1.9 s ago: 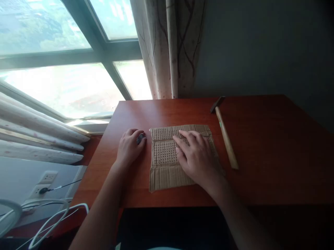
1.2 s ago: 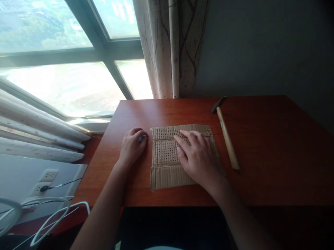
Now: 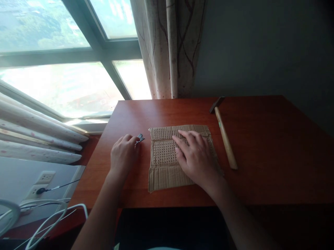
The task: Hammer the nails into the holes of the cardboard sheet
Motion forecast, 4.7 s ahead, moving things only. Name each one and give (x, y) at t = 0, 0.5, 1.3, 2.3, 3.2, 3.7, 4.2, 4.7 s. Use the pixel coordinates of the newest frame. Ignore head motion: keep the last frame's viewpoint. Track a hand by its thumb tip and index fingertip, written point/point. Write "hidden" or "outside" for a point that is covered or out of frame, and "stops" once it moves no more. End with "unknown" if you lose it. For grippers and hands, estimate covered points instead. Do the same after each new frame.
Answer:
small metal nail: hidden hidden (144, 129) (180, 124) (181, 125) (177, 120) (167, 123) (179, 124)
left hand: (139, 142)/(138, 142) (140, 142)/(139, 146) (145, 133)/(142, 132) (179, 124)/(180, 124) (178, 124)/(180, 124) (176, 121)/(178, 122) (167, 125)/(167, 124) (177, 124)/(179, 124)

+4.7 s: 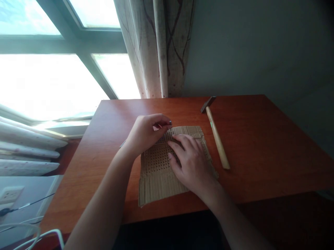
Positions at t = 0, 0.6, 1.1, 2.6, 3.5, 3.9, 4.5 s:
wooden-handled hammer: (214, 128) (214, 128) (214, 128) (213, 127) (215, 122) (208, 125) (208, 125)
right hand: (171, 154)/(167, 144) (171, 154)/(168, 144) (171, 154)/(168, 144) (214, 134)/(212, 127) (225, 136)/(237, 145) (220, 141)/(233, 152) (219, 143)/(229, 152)

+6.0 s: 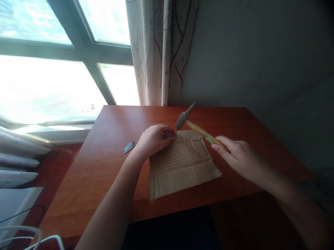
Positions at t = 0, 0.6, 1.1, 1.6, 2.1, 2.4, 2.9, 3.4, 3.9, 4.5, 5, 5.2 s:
wooden-handled hammer: (202, 132) (199, 134) (206, 128) (251, 122) (251, 125) (254, 130) (259, 133) (260, 133) (260, 133) (263, 134) (266, 136) (267, 136)
small metal nail: hidden hidden hidden hidden hidden hidden hidden hidden (135, 142) (175, 130) stops
left hand: (172, 138)/(175, 134) (172, 139)/(173, 134) (172, 139)/(173, 134) (172, 139)/(173, 135) (172, 139)/(172, 135) (159, 121)/(158, 119) (130, 145)/(129, 146) (133, 147)/(132, 149) (134, 146)/(133, 146) (174, 129)/(174, 128) stops
right hand: (213, 145)/(217, 152) (211, 147)/(213, 152) (212, 146)/(214, 151) (242, 115)/(238, 128) (237, 121)/(236, 134) (239, 125)/(240, 141) (245, 126)/(245, 143) (246, 126)/(246, 143) (246, 126)/(246, 143) (246, 127)/(248, 143) (251, 128)/(252, 143) (254, 128)/(253, 144)

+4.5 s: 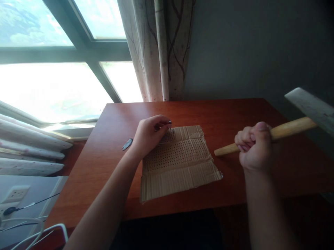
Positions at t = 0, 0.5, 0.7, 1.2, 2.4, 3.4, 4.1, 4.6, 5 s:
wooden-handled hammer: (279, 131) (283, 134) (285, 134) (285, 132) (194, 114) (192, 120) (192, 123) stops
left hand: (170, 125)/(170, 125) (170, 127)/(171, 127) (170, 127)/(171, 127) (170, 128)/(170, 129) (171, 129)/(174, 129) (170, 130)/(173, 131) (169, 131)/(173, 133) stops
right hand: (256, 122)/(257, 143) (262, 123)/(263, 142) (267, 124)/(265, 143) (268, 121)/(266, 142) (193, 121)/(210, 131) (190, 126)/(204, 134) (189, 130)/(202, 137) stops

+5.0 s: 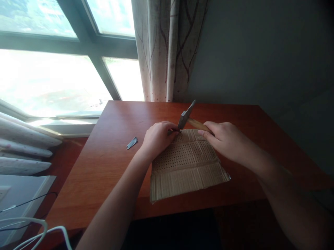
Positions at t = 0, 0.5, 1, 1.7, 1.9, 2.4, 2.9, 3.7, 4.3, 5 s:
wooden-handled hammer: (201, 126) (200, 127) (199, 129) (203, 129) (199, 131) (205, 129) (256, 117) (251, 121) (257, 124) (263, 125)
left hand: (175, 133)/(178, 132) (175, 133)/(179, 132) (176, 133)/(179, 132) (176, 133)/(179, 132) (176, 133)/(178, 131) (176, 133)/(178, 131) (176, 133)/(177, 131) (173, 131)/(177, 129) (172, 128)/(178, 127) (146, 136)/(149, 134)
right hand: (200, 131)/(211, 139) (199, 132)/(209, 139) (199, 134)/(208, 141) (201, 134)/(211, 142) (197, 136)/(206, 143) (201, 133)/(207, 140) (239, 110)/(237, 125) (234, 118)/(233, 132) (239, 120)/(237, 132) (243, 120)/(241, 133)

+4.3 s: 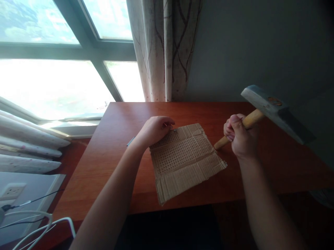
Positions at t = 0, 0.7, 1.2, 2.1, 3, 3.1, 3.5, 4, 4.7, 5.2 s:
wooden-handled hammer: (250, 120) (257, 121) (262, 121) (261, 120) (265, 122) (264, 121) (263, 121) (266, 123) stops
small metal nail: hidden hidden hidden hidden (133, 133) (145, 130) (172, 128) stops
left hand: (169, 127)/(175, 126) (143, 134)/(147, 133) (133, 143)/(134, 142) (135, 143)/(133, 145) (136, 135)/(133, 134) (147, 131)/(144, 129) (173, 129)/(171, 128) stops
right hand: (232, 116)/(232, 129) (237, 116)/(236, 130) (242, 116)/(241, 129) (240, 116)/(241, 131) (242, 117)/(243, 131) stops

